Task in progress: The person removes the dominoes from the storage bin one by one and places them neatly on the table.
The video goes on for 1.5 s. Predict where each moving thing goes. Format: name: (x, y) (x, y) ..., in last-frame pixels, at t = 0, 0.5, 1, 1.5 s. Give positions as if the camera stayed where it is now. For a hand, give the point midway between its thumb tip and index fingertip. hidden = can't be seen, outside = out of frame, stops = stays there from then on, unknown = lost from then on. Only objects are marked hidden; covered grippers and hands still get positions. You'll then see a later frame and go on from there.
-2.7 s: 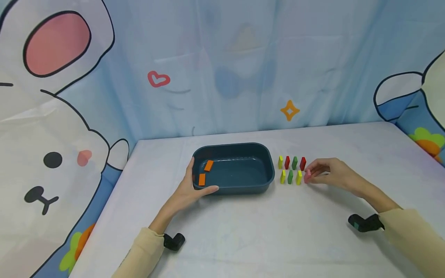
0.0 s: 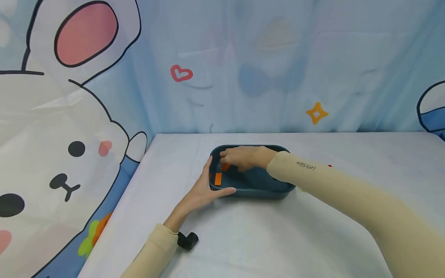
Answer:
orange domino: (225, 166) (227, 171) (240, 175) (260, 159)
right hand: (243, 169) (241, 172) (252, 176) (272, 160)

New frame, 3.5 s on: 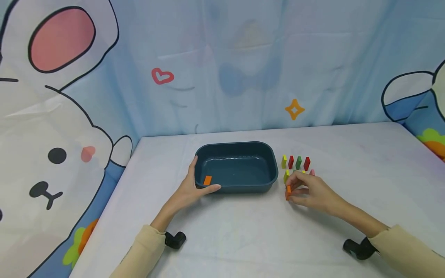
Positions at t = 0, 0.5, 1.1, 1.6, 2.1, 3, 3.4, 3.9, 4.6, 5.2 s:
right hand: (297, 192) (298, 192) (302, 179) (262, 162) (233, 174) (235, 185) (234, 185) (241, 184) (249, 182) (250, 178)

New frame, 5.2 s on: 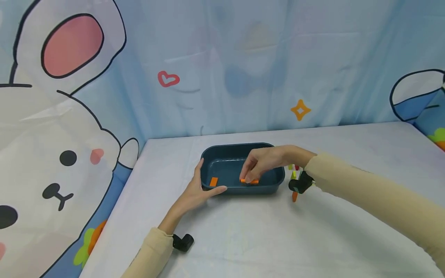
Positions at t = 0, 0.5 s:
orange domino: (250, 181) (283, 164)
right hand: (256, 179) (288, 160)

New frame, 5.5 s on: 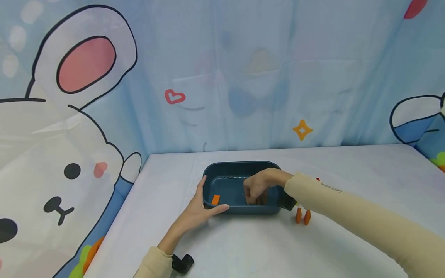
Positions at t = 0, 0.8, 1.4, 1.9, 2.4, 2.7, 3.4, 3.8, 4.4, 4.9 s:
green domino: hidden hidden (259, 202) (298, 189) (326, 212) (321, 218) stops
right hand: (262, 204) (263, 204) (266, 200) (305, 189) (333, 209) (329, 217) (327, 216) (328, 216) (340, 219) (294, 184)

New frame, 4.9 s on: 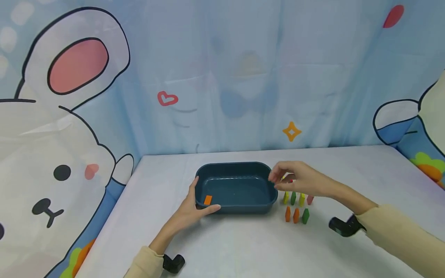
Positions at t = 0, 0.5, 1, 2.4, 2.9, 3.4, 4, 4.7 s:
orange domino: (208, 200) (208, 200) (207, 199) hidden (230, 203) (233, 203) (256, 184) (324, 207)
right hand: (282, 184) (226, 192) (219, 202) (230, 205) (235, 203) (241, 202) (263, 183) (331, 204)

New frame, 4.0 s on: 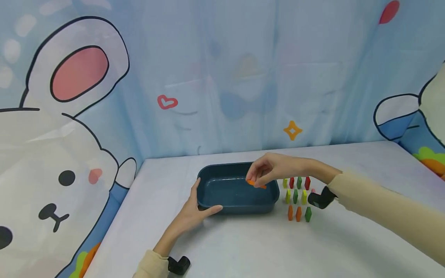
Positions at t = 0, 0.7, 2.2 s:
orange domino: (257, 184) (326, 205) (318, 212)
right hand: (263, 183) (333, 202) (327, 210)

